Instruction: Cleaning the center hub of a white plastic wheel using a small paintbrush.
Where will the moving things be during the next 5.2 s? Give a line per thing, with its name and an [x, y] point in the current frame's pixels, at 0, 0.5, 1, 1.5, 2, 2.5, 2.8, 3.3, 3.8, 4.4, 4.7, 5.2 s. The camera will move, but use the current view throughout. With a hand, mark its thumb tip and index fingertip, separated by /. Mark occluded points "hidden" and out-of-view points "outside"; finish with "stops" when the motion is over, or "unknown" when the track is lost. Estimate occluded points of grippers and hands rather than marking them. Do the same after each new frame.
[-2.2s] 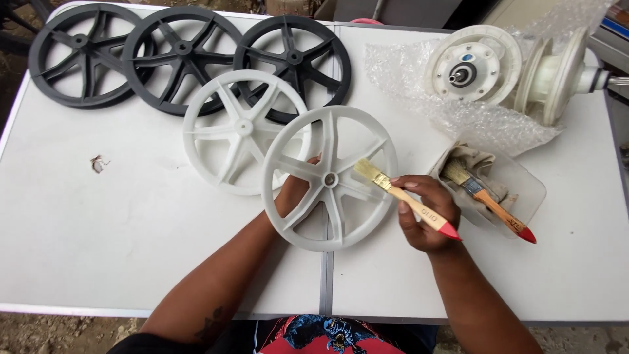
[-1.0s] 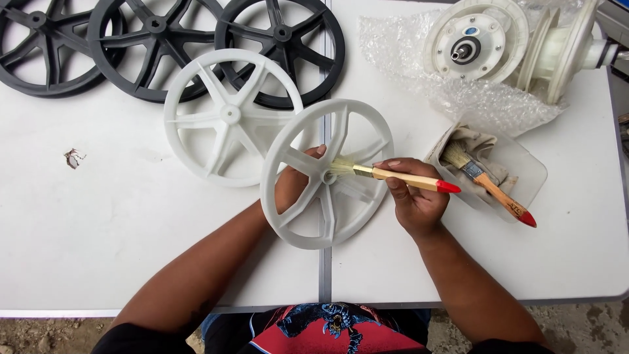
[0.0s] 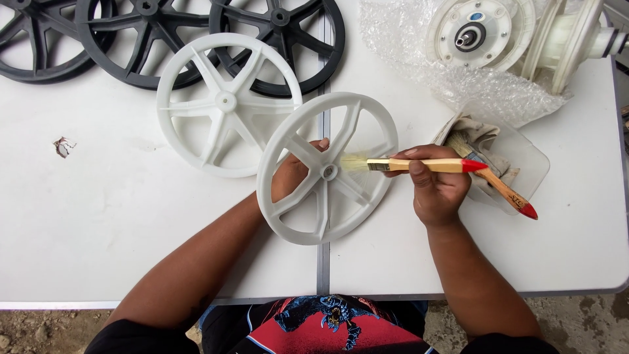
pale wooden paintbrush with red tip: [413, 165] [401, 179] [422, 168] [419, 176] [450, 186] [416, 171] [432, 190] [410, 178] [421, 180] [440, 201] [414, 182] [422, 184]
left hand: [322, 136]/[325, 137] [323, 133]/[329, 134] [325, 136]/[331, 139] [322, 145]/[333, 145] [323, 141]/[329, 139] [323, 142]/[330, 143] [319, 150]/[329, 147] [326, 152]/[337, 152] [322, 149]/[333, 154] [322, 150]/[333, 155] [318, 150]/[327, 160] [319, 152]/[326, 166]
right hand: [414, 162]/[411, 157] [396, 175]/[401, 168] [417, 176]/[423, 166] [414, 188]/[418, 170] [453, 184]/[449, 178] [416, 185]/[413, 165] [431, 190]/[422, 180] [410, 188]/[404, 168] [418, 184]/[413, 173] [440, 200]/[429, 187] [407, 198]/[408, 174] [414, 189]/[413, 177]

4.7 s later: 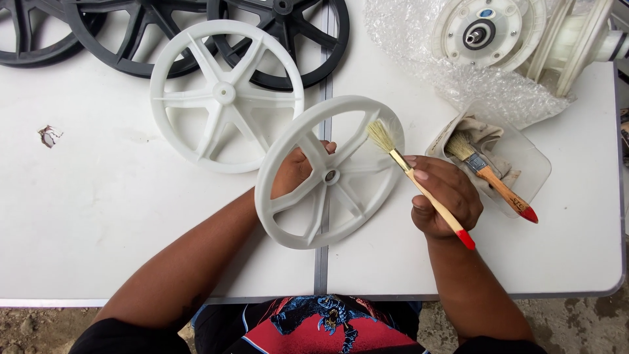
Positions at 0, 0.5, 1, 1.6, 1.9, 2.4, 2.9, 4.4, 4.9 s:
white plastic spoked wheel: [330, 174] [331, 172] [329, 172] [329, 173] [324, 166] [323, 159] [326, 155] [322, 162] [322, 159]
pale wooden paintbrush with red tip: [421, 185] [427, 186] [439, 191] [427, 201] [376, 222] [372, 204] [388, 179] [387, 188] [420, 172]
left hand: [320, 147]/[329, 158] [322, 150]/[328, 164] [325, 148]/[332, 160] [320, 148]/[330, 157] [304, 143]/[320, 140] [323, 136]/[331, 135] [317, 138]/[330, 152] [319, 133]/[324, 150] [317, 131]/[321, 152]
right hand: [414, 201]/[414, 176] [420, 191]/[417, 179] [435, 192]/[426, 177] [422, 214]/[412, 189] [375, 234]/[355, 208] [372, 210]/[371, 186] [382, 173]/[390, 168] [382, 184]/[379, 180] [410, 167]/[405, 166]

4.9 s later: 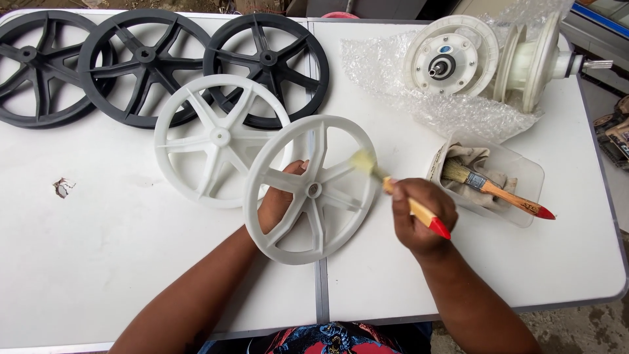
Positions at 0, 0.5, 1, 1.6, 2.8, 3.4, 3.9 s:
pale wooden paintbrush with red tip: [400, 195] [398, 190] [379, 210] [408, 199] [418, 189] [425, 190] [398, 213]
left hand: [305, 164]/[311, 183] [307, 167]/[313, 180] [307, 162]/[314, 174] [306, 167]/[316, 179] [308, 173]/[316, 175] [305, 168]/[315, 169] [304, 169]/[307, 167]
right hand: [391, 191]/[386, 190] [392, 188]/[388, 188] [377, 204]/[373, 202] [402, 207]/[391, 191] [408, 186]/[408, 181] [422, 183]/[416, 180] [388, 213]/[380, 207]

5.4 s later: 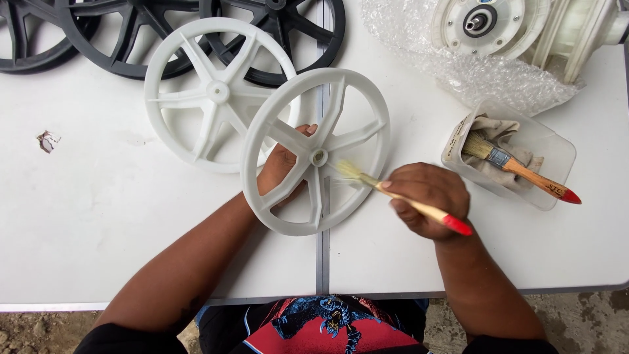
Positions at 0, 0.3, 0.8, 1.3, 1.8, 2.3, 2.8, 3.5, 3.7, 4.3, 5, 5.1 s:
pale wooden paintbrush with red tip: [403, 199] [402, 211] [396, 213] [388, 196] [365, 209] [358, 219] [359, 220] [355, 226] [355, 245] [380, 196] [398, 194] [391, 194]
left hand: [309, 131]/[316, 130] [312, 130]/[318, 130] [316, 131]/[320, 131] [309, 131]/[313, 128] [299, 127]/[311, 127] [308, 131]/[315, 135] [312, 137]/[320, 141] stops
right hand: [388, 199]/[384, 192] [385, 204]/[388, 205] [379, 211]/[378, 205] [375, 202]/[368, 192] [355, 216]/[349, 202] [343, 224]/[342, 217] [345, 223]/[342, 212] [337, 227]/[336, 217] [354, 252]/[338, 237] [372, 192]/[371, 188] [398, 187]/[388, 185] [390, 187]/[381, 185]

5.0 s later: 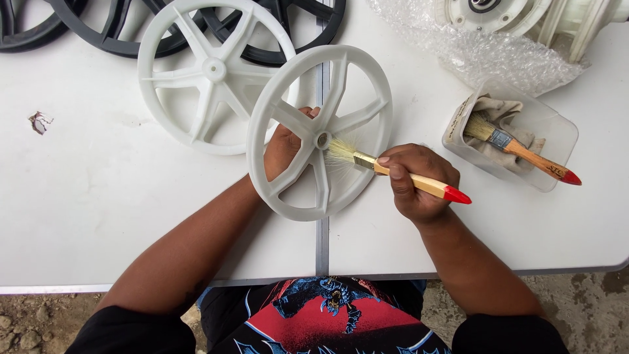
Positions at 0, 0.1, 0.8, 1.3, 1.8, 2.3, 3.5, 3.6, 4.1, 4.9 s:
pale wooden paintbrush with red tip: [398, 174] [391, 174] [384, 172] [384, 172] [384, 172] [386, 173] [375, 177] stops
right hand: [398, 167]/[388, 165] [390, 167]/[381, 165] [379, 167]/[372, 161] [379, 165]/[372, 161] [378, 166]/[371, 160] [379, 163]/[374, 162] [369, 174]/[365, 168] [368, 174]/[365, 169] [373, 169]/[369, 167] [370, 169]/[367, 166]

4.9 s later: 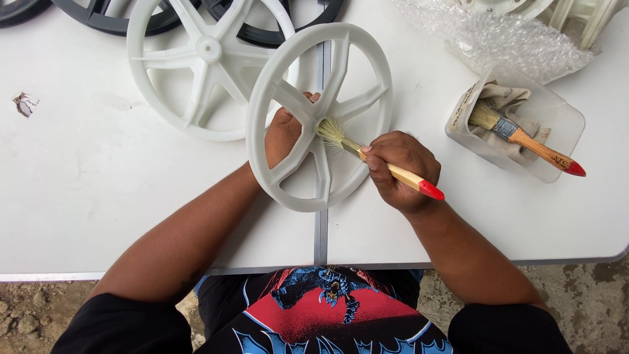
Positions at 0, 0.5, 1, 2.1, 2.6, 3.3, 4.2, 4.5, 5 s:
pale wooden paintbrush with red tip: [380, 163] [376, 165] [388, 160] [395, 145] [392, 150] [390, 158] [396, 149] [395, 148] [391, 152]
right hand: [372, 157]/[369, 154] [368, 159]/[366, 154] [378, 151]/[371, 151] [396, 131]/[385, 134] [392, 138]/[382, 138] [382, 144]/[373, 147] [396, 137]/[384, 141] [395, 134]/[384, 136] [392, 142]/[383, 139]

